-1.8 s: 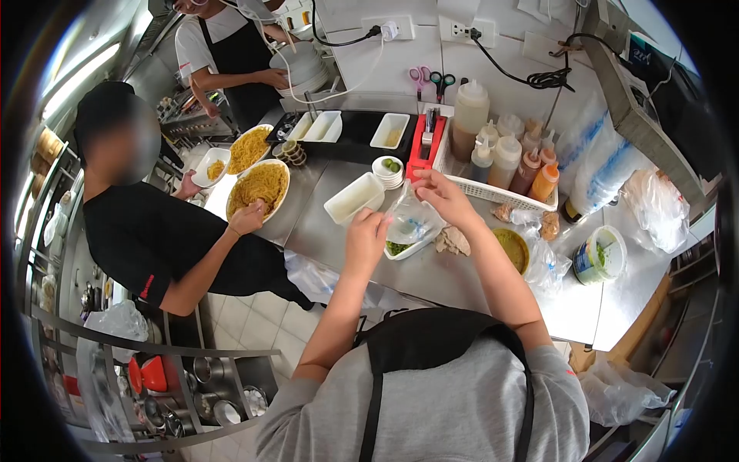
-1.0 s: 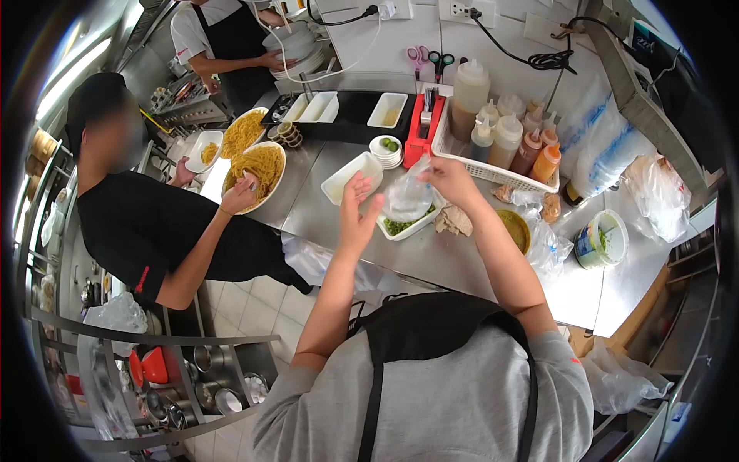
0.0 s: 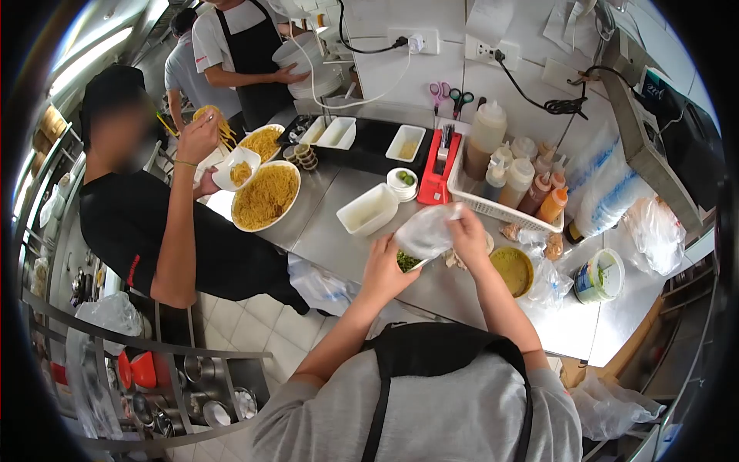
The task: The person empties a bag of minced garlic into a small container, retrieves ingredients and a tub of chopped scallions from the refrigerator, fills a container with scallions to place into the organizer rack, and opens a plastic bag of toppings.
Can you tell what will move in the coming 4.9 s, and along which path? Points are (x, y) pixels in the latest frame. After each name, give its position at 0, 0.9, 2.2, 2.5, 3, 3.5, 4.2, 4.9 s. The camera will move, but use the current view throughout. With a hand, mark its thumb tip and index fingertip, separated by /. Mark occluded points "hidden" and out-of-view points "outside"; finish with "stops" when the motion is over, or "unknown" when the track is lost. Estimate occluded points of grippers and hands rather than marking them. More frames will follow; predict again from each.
clear empty plastic bag: (427, 231) (574, 340) (605, 419) (636, 377) (633, 420) (609, 411) hidden hidden
white rectangular container of chopped scallions: (411, 256) (374, 127) (382, 139) stops
crumpled clear plastic bag: (551, 281) (551, 281) (555, 290) (605, 312) (634, 416) hidden hidden hidden
left hand: (420, 268)/(405, 229) (387, 137)/(356, 128) (568, 299)/(568, 290) (627, 326)/(632, 312) (649, 418)/(660, 408) (631, 408)/(633, 401) (584, 431)/(579, 425) outside
right hand: (457, 215)/(455, 207) (568, 349)/(571, 337) (597, 430)/(599, 425) (635, 396)/(633, 389) (637, 422)/(637, 418) (616, 411)/(614, 412) (664, 400)/(665, 398) (644, 339)/(644, 335)

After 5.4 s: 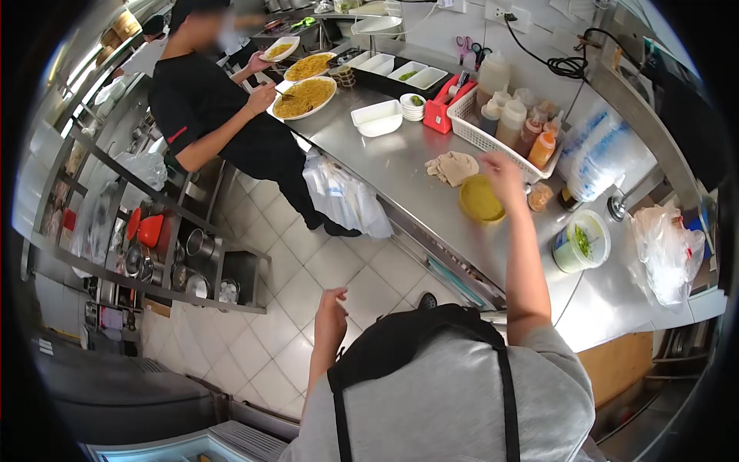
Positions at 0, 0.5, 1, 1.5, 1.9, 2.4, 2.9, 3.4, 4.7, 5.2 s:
beige cleaning rag: (451, 167) (390, 184) (532, 255) (526, 259) (529, 252) (527, 252) (527, 250) (528, 244) (435, 186) (532, 229)
empty white rectangular container: (380, 64) (380, 64) (380, 64) (378, 61) (387, 60) (368, 49) (382, 57) (395, 52) (408, 137) (433, 131)
left hand: (338, 305)/(345, 291) (372, 166)/(371, 159) (380, 87)/(379, 81) (381, 63)/(381, 62) (391, 71)/(387, 65) (366, 59)/(362, 51) (369, 63)/(368, 50) (383, 65)/(385, 46) (388, 155)/(394, 130) (427, 159)/(436, 150)
right hand: (487, 168)/(481, 159) (401, 177)/(390, 168) (538, 253)/(538, 239) (521, 266)/(535, 251) (525, 261)/(537, 249) (523, 262)/(538, 247) (524, 261)/(537, 248) (534, 260)/(539, 247) (446, 197)/(428, 178) (516, 213)/(517, 209)

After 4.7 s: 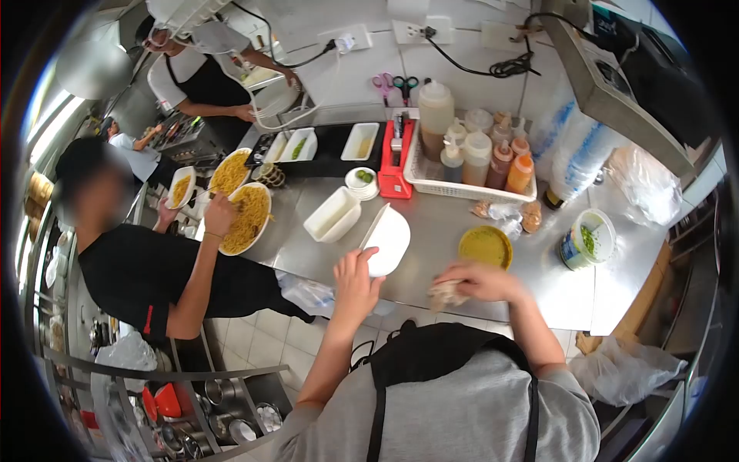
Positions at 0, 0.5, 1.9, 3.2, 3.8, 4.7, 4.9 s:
beige cleaning rag: (448, 292) (549, 274) stops
empty white rectangular container: (386, 239) (405, 214) stops
small clear bag of peanuts: (484, 210) (484, 210) (484, 210) (482, 214) (461, 260) (451, 267) (454, 264)
left hand: (378, 275)/(374, 247) (418, 254)/(423, 240) (175, 6)/outside (445, 249)/(445, 236) (464, 257)/(463, 242) (458, 246)/(456, 243) (460, 250)/(463, 236)
right hand: (461, 293)/(435, 284) (523, 256)/(522, 250) (624, 297)/(625, 301) (491, 217)/(498, 211) (471, 249)/(471, 248) (470, 247)/(469, 240) (472, 242)/(473, 236)

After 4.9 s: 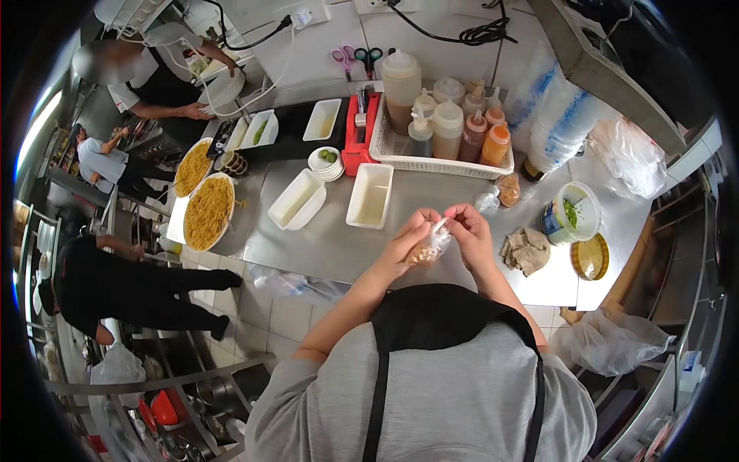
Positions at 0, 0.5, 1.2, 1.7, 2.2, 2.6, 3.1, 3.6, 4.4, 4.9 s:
small clear bag of peanuts: (428, 246) (452, 238) (434, 248) (444, 235) (441, 229) (420, 244) (429, 227) (455, 214) (464, 191) (447, 175)
small knotted bag of brown fried topping: (507, 189) (507, 189) (507, 189) (507, 189) (507, 189) (507, 189) (507, 189) (507, 189) (507, 189) (496, 207)
left hand: (433, 233)/(436, 215) (433, 236)/(428, 202) (433, 212)/(429, 210) (432, 229)/(421, 228) (425, 221)/(431, 221) (401, 218)/(410, 221) (408, 202)/(418, 207) (451, 242)/(444, 235) (437, 225)/(432, 217) (436, 246)/(440, 228)
right hand: (446, 222)/(447, 215) (459, 215)/(460, 205) (453, 221)/(463, 207) (468, 203)/(468, 204) (473, 214)/(471, 218) (433, 238)/(440, 242) (447, 225)/(446, 221) (469, 217)/(476, 215) (515, 176)/(511, 167) (506, 214)/(503, 201)

